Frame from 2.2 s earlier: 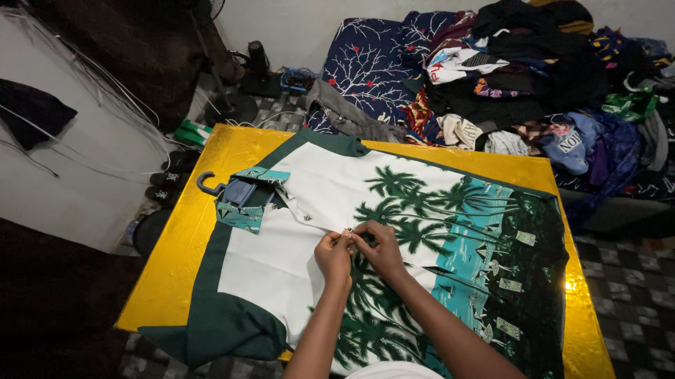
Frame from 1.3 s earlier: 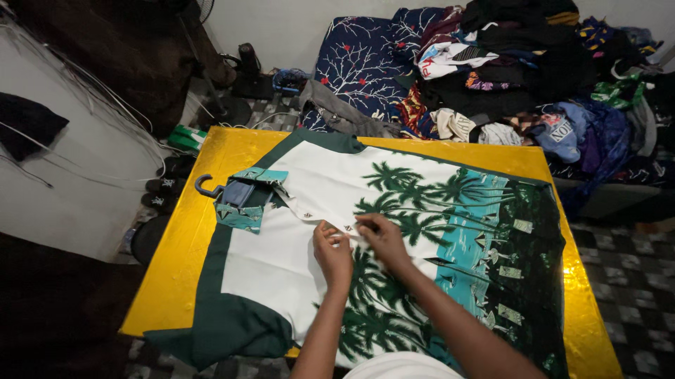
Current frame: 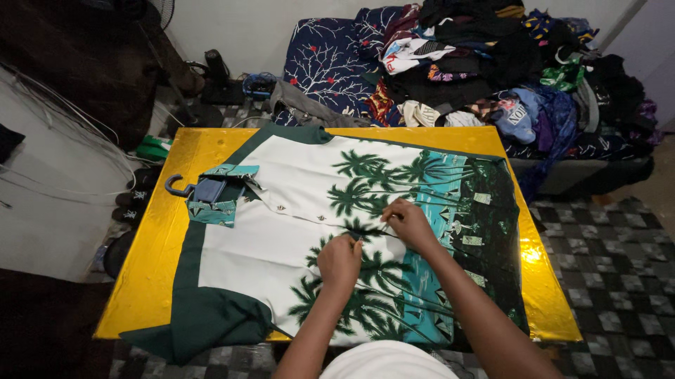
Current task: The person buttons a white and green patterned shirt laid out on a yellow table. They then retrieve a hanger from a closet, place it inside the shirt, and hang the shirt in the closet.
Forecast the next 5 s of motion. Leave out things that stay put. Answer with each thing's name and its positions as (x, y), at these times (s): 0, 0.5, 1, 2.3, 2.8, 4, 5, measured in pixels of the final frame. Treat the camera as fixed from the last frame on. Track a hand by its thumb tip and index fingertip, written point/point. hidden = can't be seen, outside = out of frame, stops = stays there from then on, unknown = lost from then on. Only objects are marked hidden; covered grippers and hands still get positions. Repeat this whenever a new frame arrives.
left hand: (361, 243)/(353, 247) (363, 237)/(356, 235) (359, 227)/(362, 230) stops
right hand: (389, 219)/(383, 218) (368, 234)/(369, 230) (370, 213)/(370, 215) (368, 229)/(370, 225) (367, 226)/(367, 225) (366, 233)/(368, 230) (368, 226)/(369, 223)

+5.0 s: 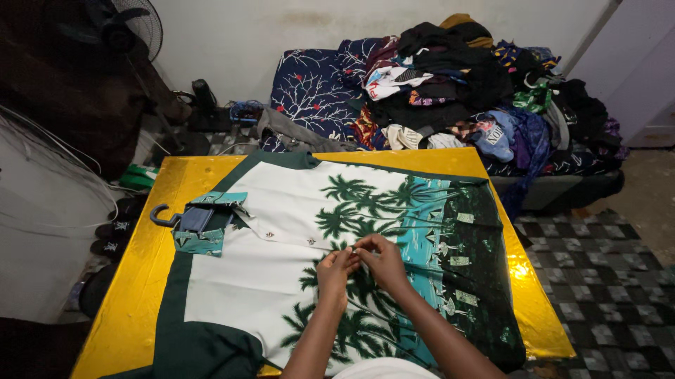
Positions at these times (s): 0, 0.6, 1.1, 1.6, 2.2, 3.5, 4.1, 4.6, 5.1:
left hand: (348, 246)/(351, 252) (349, 248)/(351, 254) (349, 251)/(353, 254) (351, 250)/(354, 255) (354, 253)/(354, 256) (350, 252)/(349, 258) (345, 249)/(345, 250) (352, 254)/(334, 244) (376, 293)/(343, 255)
right hand: (358, 250)/(359, 246) (357, 253)/(361, 250) (357, 254)/(359, 252) (358, 256)/(360, 251) (360, 252)/(359, 248) (359, 250)/(361, 249) (357, 252)/(359, 242) (403, 266)/(390, 253) (444, 278)/(455, 263)

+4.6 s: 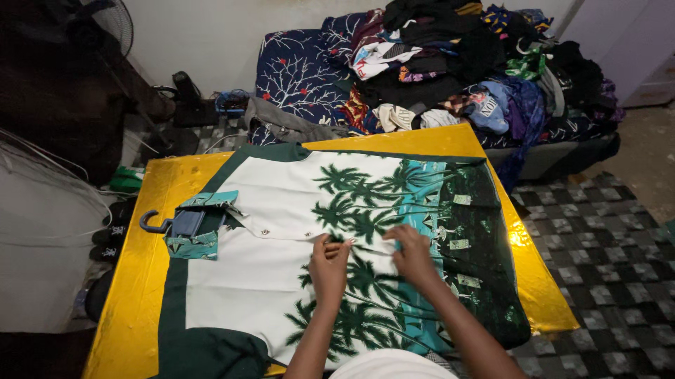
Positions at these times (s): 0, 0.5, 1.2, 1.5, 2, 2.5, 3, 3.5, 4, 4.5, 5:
white and green palm-print shirt: (344, 243) (341, 246) (343, 245) (344, 247) (348, 245) (365, 253) (373, 248) (379, 239) (377, 242) (365, 246) (363, 244)
left hand: (349, 244)/(329, 235) (376, 280)/(340, 245) (360, 269)/(334, 251) (355, 269)/(333, 254) (363, 282)/(344, 264) (438, 323)/(421, 307) (425, 278)/(408, 268) (431, 271)/(419, 261) (416, 262)/(408, 255) (417, 251)/(409, 247) (405, 241)/(403, 242)
right hand: (401, 251)/(387, 239) (442, 259)/(453, 243) (490, 263)/(494, 250) (499, 264)/(503, 255) (505, 259)/(506, 246) (493, 268)/(490, 258) (492, 282)/(487, 272) (444, 253)/(440, 242) (419, 248)/(419, 238) (408, 230)/(407, 228) (412, 234)/(410, 231)

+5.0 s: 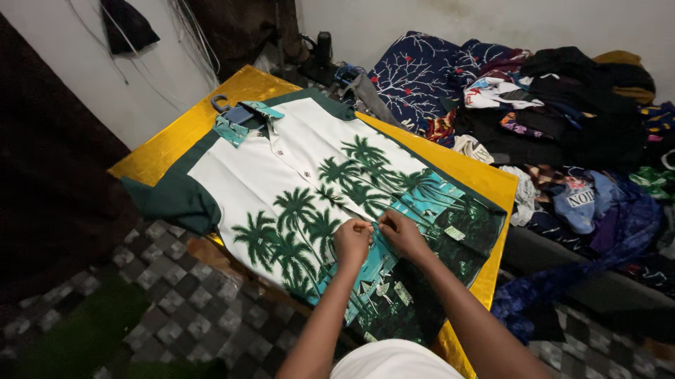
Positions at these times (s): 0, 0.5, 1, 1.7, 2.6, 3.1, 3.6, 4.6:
left hand: (371, 228)/(369, 227) (372, 227)/(372, 226) (368, 226)/(370, 226) (373, 228)/(369, 228) (368, 227)/(362, 226) (370, 226)/(362, 224) (370, 226)/(362, 225) (388, 263)/(392, 262)
right hand: (380, 226)/(381, 224) (381, 227)/(381, 225) (377, 231)/(380, 228) (376, 236)/(379, 232) (377, 234)/(379, 233) (377, 235)/(379, 233) (379, 234)/(381, 234) (416, 276)/(420, 266)

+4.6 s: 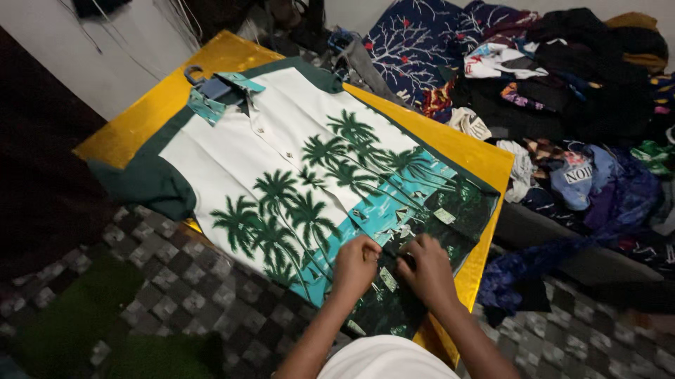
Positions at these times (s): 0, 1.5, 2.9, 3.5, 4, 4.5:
white and green palm-print shirt: (312, 181) (316, 180) (326, 184) (321, 176) stops
left hand: (371, 249)/(375, 248) (420, 294)/(409, 277) (422, 283)/(425, 274) (287, 261)/(298, 253) (217, 198)/(229, 190) (217, 133)/(223, 131)
right hand: (399, 262)/(404, 252) (413, 257)/(411, 248) (424, 267)/(432, 272) (349, 205)/(339, 207) (312, 172)/(309, 175) (277, 111)/(280, 113)

